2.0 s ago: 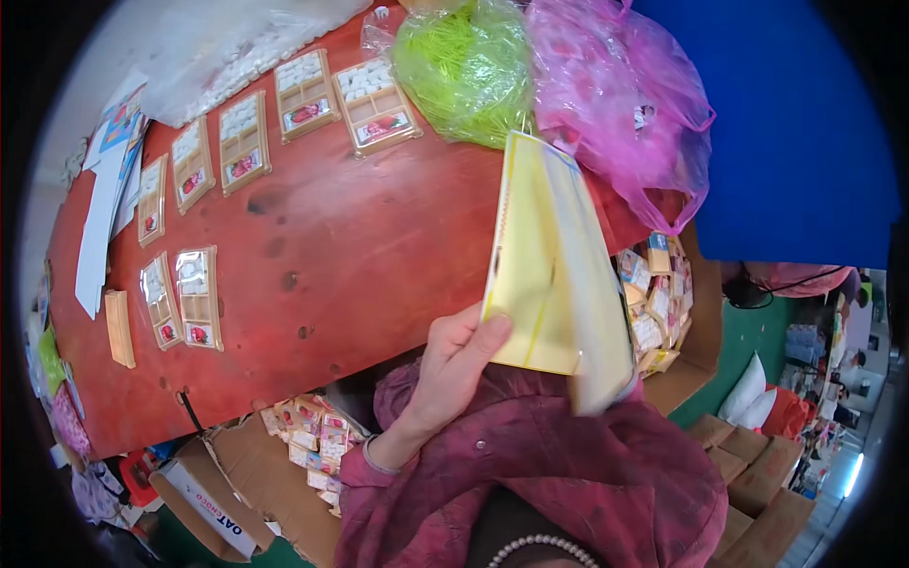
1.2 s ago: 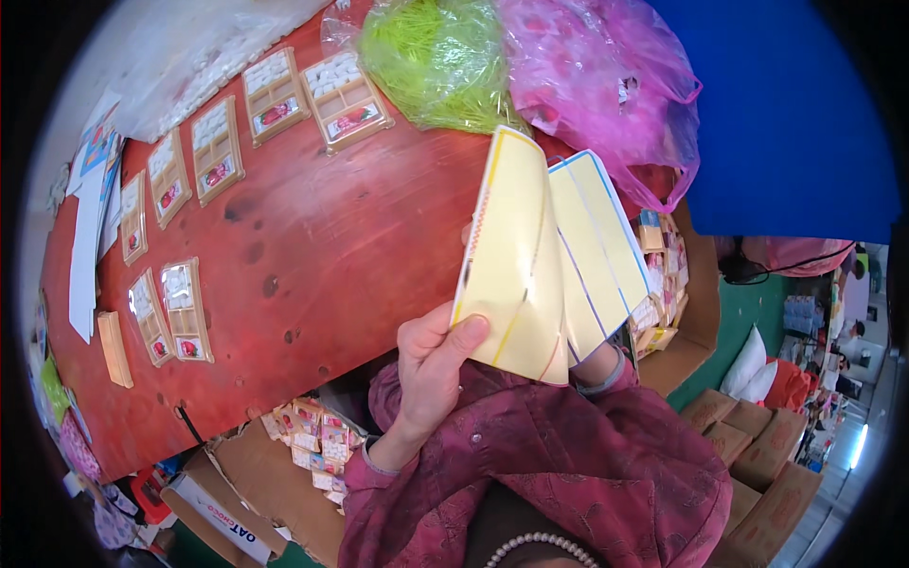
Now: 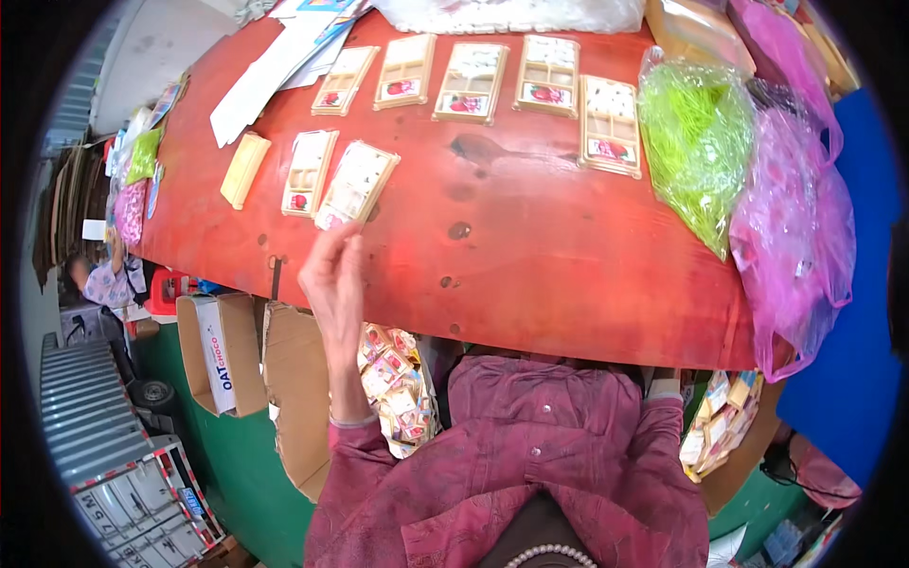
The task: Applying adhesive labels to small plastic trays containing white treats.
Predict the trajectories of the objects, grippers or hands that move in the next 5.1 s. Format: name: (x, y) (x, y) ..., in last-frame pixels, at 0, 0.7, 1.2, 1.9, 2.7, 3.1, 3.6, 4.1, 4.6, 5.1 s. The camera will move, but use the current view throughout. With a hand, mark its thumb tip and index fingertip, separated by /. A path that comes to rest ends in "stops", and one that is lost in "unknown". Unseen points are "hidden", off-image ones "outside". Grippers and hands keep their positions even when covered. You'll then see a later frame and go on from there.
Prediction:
multicolored label sheet: hidden outside outside outside outside outside outside outside outside (625, 36)
tan plastic tray of white treats: (357, 186) (380, 181) (390, 172) stops
left hand: (369, 240)/(370, 226) (400, 188)/(371, 164) (413, 185)/(377, 162) (421, 197)/(384, 171) outside outside outside outside outside (518, 71)/(519, 48)
right hand: (646, 341)/(644, 338) (640, 361)/(644, 354) (720, 301)/(723, 287) outside outside outside outside unknown

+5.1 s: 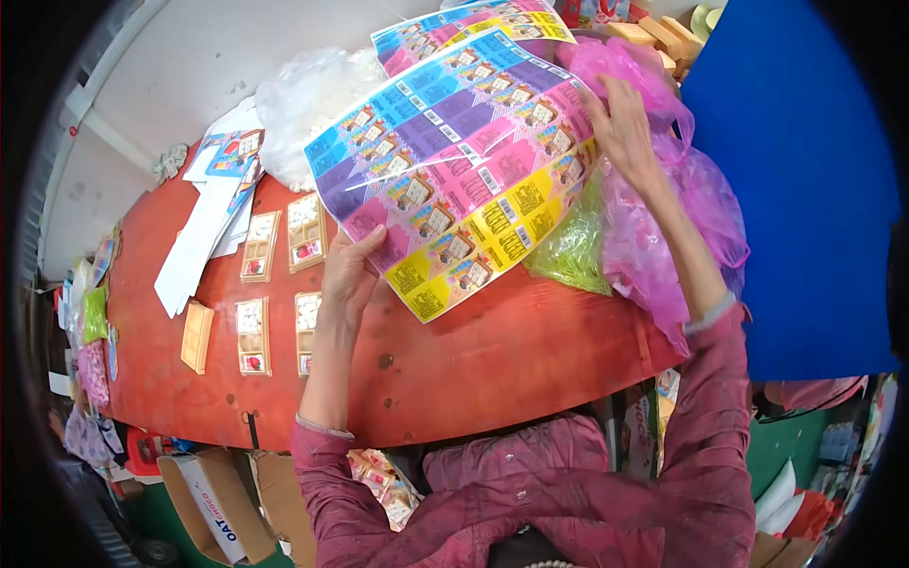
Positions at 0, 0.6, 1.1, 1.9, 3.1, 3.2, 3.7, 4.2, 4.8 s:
multicolored label sheet: (454, 163) (462, 241) (508, 313) (476, 300) (522, 416) (504, 366) (499, 351) (508, 357) (524, 356)
left hand: (383, 226)/(380, 202) (241, 348)/(298, 300) (405, 336)/(406, 311) (346, 391)/(335, 370) (404, 434)/(408, 422) (402, 423)/(405, 412) (396, 426)/(384, 407) (397, 436)/(379, 415) (504, 435)/(509, 390)
right hand: (579, 98)/(592, 83) (593, 81)/(573, 66) (507, 165)/(524, 168) (606, 301)/(601, 278) (613, 373)/(611, 364) (607, 364)/(608, 350) (609, 359)/(613, 331) (600, 369)/(611, 369) (606, 377)/(616, 380)

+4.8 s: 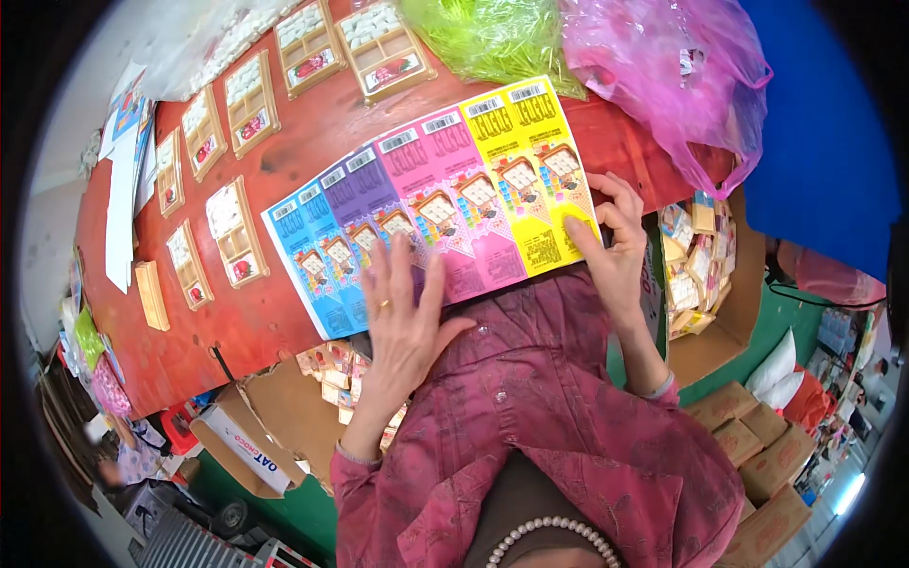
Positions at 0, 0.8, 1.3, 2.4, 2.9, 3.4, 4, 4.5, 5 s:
multicolored label sheet: (438, 210) (454, 162) (396, 158) (515, 203) (507, 239) (517, 245) (520, 237) (504, 253) (517, 243)
left hand: (450, 309)/(436, 255) (440, 253)/(415, 173) (486, 211)/(500, 127) (351, 248)/(308, 264) (443, 247)/(464, 220) (446, 258)/(447, 257) (377, 293)/(380, 292) (389, 306)/(359, 244) (434, 273)/(441, 278)
right hand: (574, 223)/(587, 228) (579, 232)/(572, 178) (532, 208)/(521, 133) (696, 36)/(687, 31) (686, 84)/(679, 72) (686, 105)/(681, 92) (723, 72)/(712, 63) (671, 72)/(654, 63) (661, 19)/(645, 7)

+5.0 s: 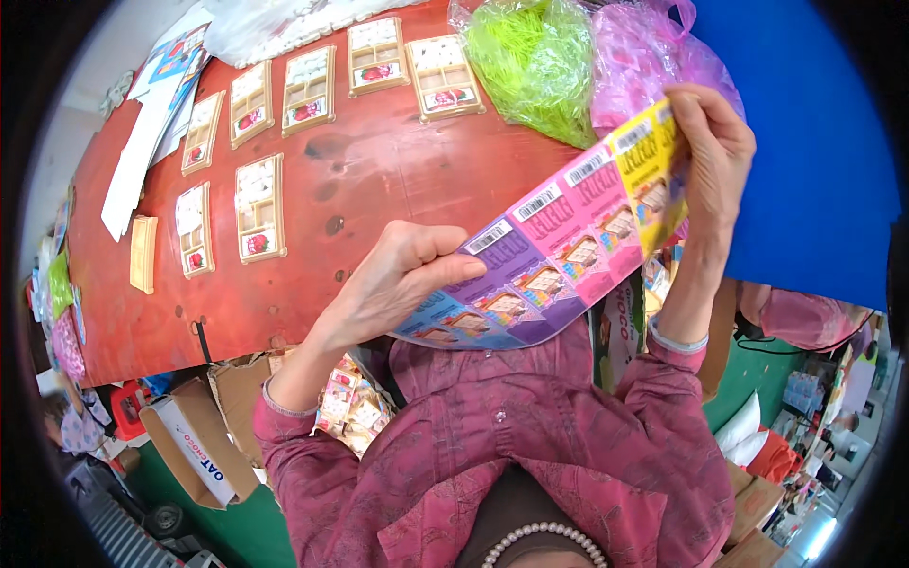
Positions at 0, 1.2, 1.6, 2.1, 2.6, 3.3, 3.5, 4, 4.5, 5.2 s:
multicolored label sheet: (554, 248) (490, 269) (492, 254) (501, 239) (455, 216) (489, 277) (509, 269) (508, 269) (494, 262) (501, 264)
left hand: (481, 265)/(479, 274) (466, 253)/(482, 252) (469, 285)/(491, 254) (494, 277)/(504, 255) (504, 269)/(516, 240) (464, 275)/(459, 203) (485, 290)/(485, 212) (456, 251)/(461, 241) (406, 240)/(421, 231) (404, 263)/(421, 247)
right hand: (678, 97)/(668, 87) (481, 320)/(489, 215) (487, 296)/(505, 195) (492, 280)/(513, 189) (500, 268)/(497, 208) (547, 193)/(530, 204) (560, 163)/(543, 194) (572, 155)/(554, 187) (550, 219)/(531, 197) (579, 227)/(563, 236)

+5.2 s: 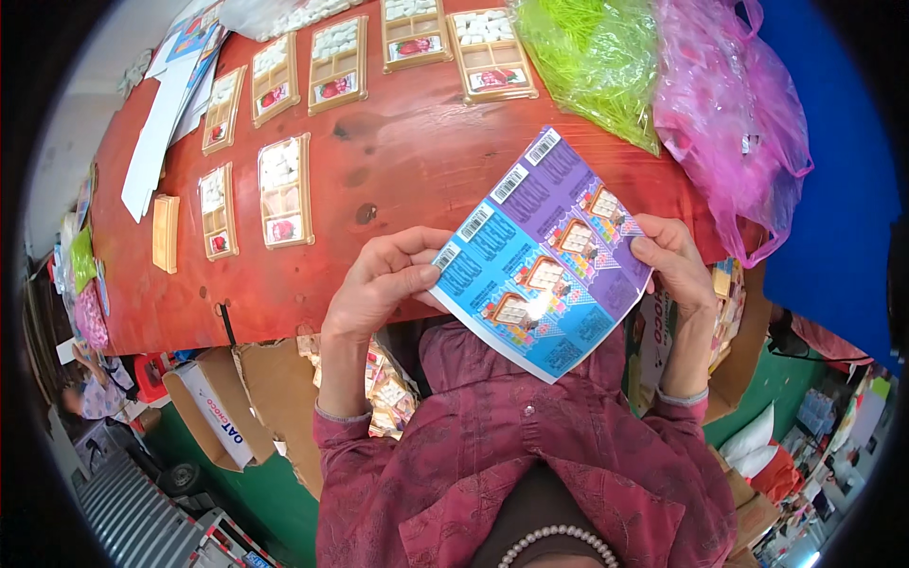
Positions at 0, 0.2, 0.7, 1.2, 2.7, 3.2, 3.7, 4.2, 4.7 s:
multicolored label sheet: (544, 258) (556, 258) (603, 215) (601, 208) (584, 184) (787, 19) (702, 53) stops
tan plastic tray of white treats: (286, 192) (286, 192) (286, 192) (286, 192) (286, 192) (286, 192) (286, 192) (395, 188) (500, 203)
blue adhesive label strip: hidden hidden hidden hidden (774, 296) (771, 333) (744, 297) (703, 283) (699, 259)
left hand: (442, 263)/(461, 242) (448, 262)/(465, 251) (518, 246)/(526, 238) (510, 250)/(522, 243) (467, 239)/(486, 245) unknown
right hand: (634, 237)/(614, 240) (644, 233)/(630, 241) (534, 277)/(535, 234) (536, 262)/(539, 233) (833, 301)/(837, 295) (815, 322)/(814, 319) (789, 266)/(785, 263) (770, 239)/(763, 209) (733, 268)/(712, 252)

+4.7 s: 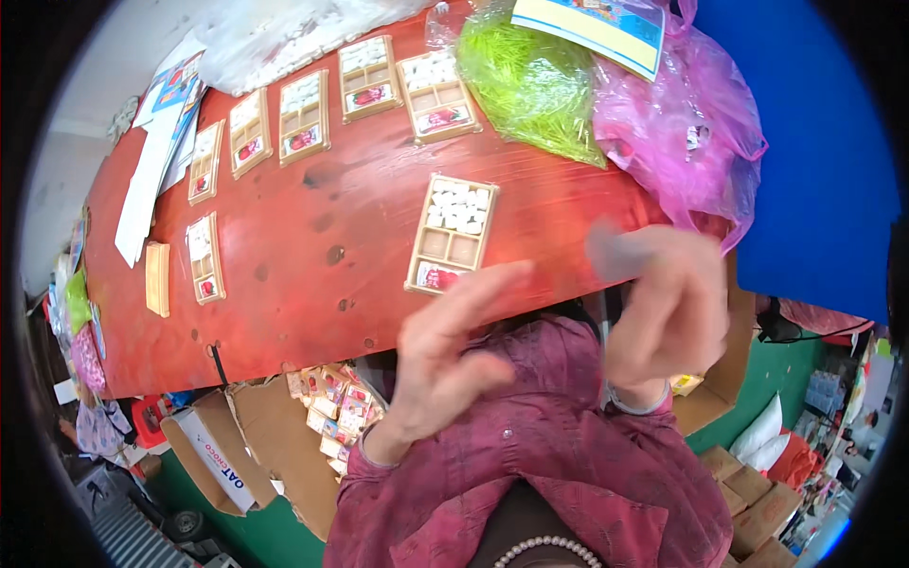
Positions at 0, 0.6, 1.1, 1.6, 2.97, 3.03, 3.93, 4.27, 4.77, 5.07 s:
tan plastic tray of white treats: (452, 236) (452, 236) (452, 236) (452, 236) (409, 329) (409, 330) (442, 321) (515, 367) (545, 386) (551, 388)
blue adhesive label strip: (625, 253) (475, 305) (454, 278) (453, 256) (415, 347) (415, 348) (401, 367) (470, 385) (508, 385) (513, 383)
left hand: (520, 366)/(500, 275) (450, 326)/(447, 296) (411, 267)/(409, 266) (408, 244)/(404, 244) (399, 362)/(390, 351) (399, 364)/(389, 352) (421, 375)/(394, 356) (476, 407)/(477, 381) (497, 405)/(498, 382) (503, 396)/(505, 374)
right hand: (662, 255)/(638, 244) (546, 301)/(539, 279) (503, 286)/(505, 262) (490, 258)/(504, 241) (444, 332)/(465, 316) (445, 332)/(466, 316) (473, 340)/(460, 330) (548, 363)/(500, 350) (556, 372)/(536, 365) (555, 381)/(544, 366)

